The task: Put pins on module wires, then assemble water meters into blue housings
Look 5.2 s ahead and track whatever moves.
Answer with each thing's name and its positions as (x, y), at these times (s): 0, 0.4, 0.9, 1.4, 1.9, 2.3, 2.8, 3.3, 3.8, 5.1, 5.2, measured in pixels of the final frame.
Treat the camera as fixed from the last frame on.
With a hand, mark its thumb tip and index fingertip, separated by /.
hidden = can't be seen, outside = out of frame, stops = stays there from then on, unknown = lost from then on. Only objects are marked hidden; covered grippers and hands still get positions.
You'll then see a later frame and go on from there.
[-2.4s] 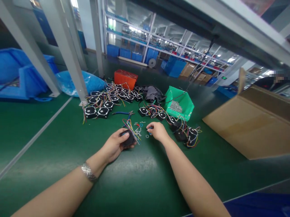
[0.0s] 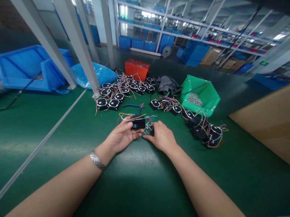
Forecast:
black module with coloured wires: (138, 124) (139, 127) (140, 129) (141, 129) (142, 130) (142, 130) (140, 129) (141, 130) (141, 130) (136, 124) (136, 124)
left hand: (135, 123)/(135, 117) (139, 128)/(136, 123) (141, 132)/(140, 120) (141, 134)/(141, 121) (141, 134)/(142, 121) (142, 135)/(142, 121) (140, 132)/(140, 120) (141, 133)/(141, 122) (141, 133)/(141, 122) (136, 124)/(135, 120) (136, 124)/(135, 119)
right hand: (144, 136)/(152, 128) (152, 129)/(152, 130) (154, 124)/(152, 125) (152, 127)/(151, 126) (153, 127)/(149, 127) (151, 128)/(147, 128) (153, 126)/(151, 125) (152, 126)/(151, 127) (151, 127)/(146, 127) (146, 135)/(140, 127) (152, 128)/(148, 122)

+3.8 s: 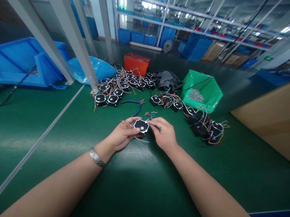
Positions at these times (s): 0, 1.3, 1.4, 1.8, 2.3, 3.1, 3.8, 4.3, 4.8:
black module with coloured wires: (141, 127) (135, 120) (135, 121) (140, 124) (146, 136) (132, 122) (140, 139) (140, 140) (138, 141)
left hand: (141, 129)/(141, 119) (136, 121)/(135, 116) (135, 121)/(135, 115) (139, 127)/(137, 115) (145, 135)/(144, 126) (131, 116)/(131, 115) (144, 133)/(140, 129) stops
right hand: (151, 124)/(146, 123) (146, 131)/(140, 124) (153, 124)/(148, 119) (156, 128)/(157, 131) (153, 125)/(152, 121) (147, 129)/(149, 131) (149, 126)/(146, 125) (145, 128)/(141, 131) (145, 129)/(139, 131)

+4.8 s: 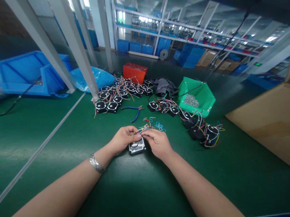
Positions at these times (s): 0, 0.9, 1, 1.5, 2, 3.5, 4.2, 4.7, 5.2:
black module with coloured wires: (137, 145) (136, 146) (136, 146) (135, 144) (113, 119) (112, 113) stops
black module with coloured wires: (174, 111) (174, 111) (174, 111) (174, 111) (174, 111) (171, 114) (133, 128) (140, 134) (137, 131)
left hand: (143, 137)/(139, 136) (142, 139)/(138, 136) (142, 139)/(138, 137) (141, 134)/(137, 134) (111, 112)/(108, 113) (140, 134)/(140, 133) (130, 122)/(138, 127) (139, 128)/(143, 129) (137, 127)/(140, 129)
right hand: (143, 134)/(137, 136) (144, 134)/(141, 135) (144, 134)/(141, 135) (143, 136)/(136, 135) (170, 119)/(169, 114) (171, 114)/(175, 112) (165, 128)/(166, 130) (144, 133)/(145, 135) (152, 128)/(150, 129)

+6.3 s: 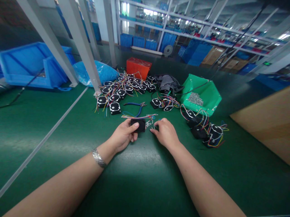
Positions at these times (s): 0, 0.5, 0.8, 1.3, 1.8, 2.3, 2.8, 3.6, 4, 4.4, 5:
left hand: (140, 123)/(139, 122) (141, 127)/(140, 122) (142, 131)/(142, 119) (142, 132)/(142, 117) (142, 132)/(141, 118) (143, 133)/(142, 118) (143, 133)/(143, 120) (144, 132)/(141, 121) (144, 130)/(139, 120) stops
right hand: (151, 130)/(155, 126) (156, 130)/(152, 132) (156, 131)/(152, 132) (152, 125)/(154, 123) (150, 128)/(149, 124) (153, 124)/(151, 121) (152, 125)/(150, 126) (150, 128)/(149, 128) (151, 127)/(148, 127) (148, 128)/(147, 127) (150, 131)/(148, 133)

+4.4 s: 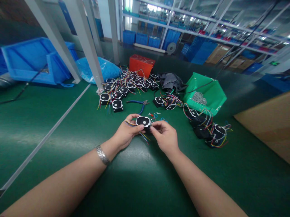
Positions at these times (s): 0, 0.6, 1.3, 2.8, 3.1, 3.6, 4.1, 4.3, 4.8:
black module with coloured wires: (143, 122) (144, 123) (142, 122) (143, 122) (140, 120) (141, 120) (146, 125) (145, 128) (146, 132)
left hand: (146, 126)/(141, 117) (147, 127)/(141, 117) (145, 124)/(140, 117) (147, 126)/(140, 118) (142, 122)/(137, 117) (141, 124)/(140, 112) (144, 126)/(141, 118) (144, 126)/(144, 120) (146, 129)/(146, 123)
right hand: (151, 126)/(150, 126) (153, 129)/(150, 132) (148, 129)/(144, 129) (151, 127)/(150, 128) (147, 130)/(143, 122) (164, 125)/(163, 123) (165, 125)/(160, 126) (163, 124)/(158, 124) (154, 125)/(152, 125)

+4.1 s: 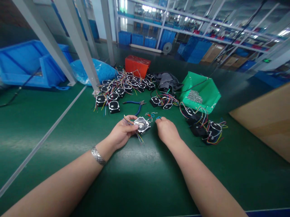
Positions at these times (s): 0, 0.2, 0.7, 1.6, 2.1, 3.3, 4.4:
black module with coloured wires: (142, 125) (141, 128) (143, 132) (140, 132) (143, 139) (125, 118) (123, 108)
black module with coloured wires: (194, 119) (194, 119) (194, 119) (194, 119) (194, 119) (197, 120) (141, 124)
left hand: (140, 126)/(137, 118) (140, 126)/(140, 121) (142, 128)/(142, 123) (141, 126)/(138, 123) (146, 134)/(142, 130) (126, 115)/(121, 109) (142, 129)/(141, 118)
right hand: (161, 124)/(157, 125) (159, 123)/(155, 124) (151, 125)/(148, 125) (150, 124)/(150, 125) (146, 126)/(148, 124) (190, 117)/(197, 115) (145, 129)/(148, 120)

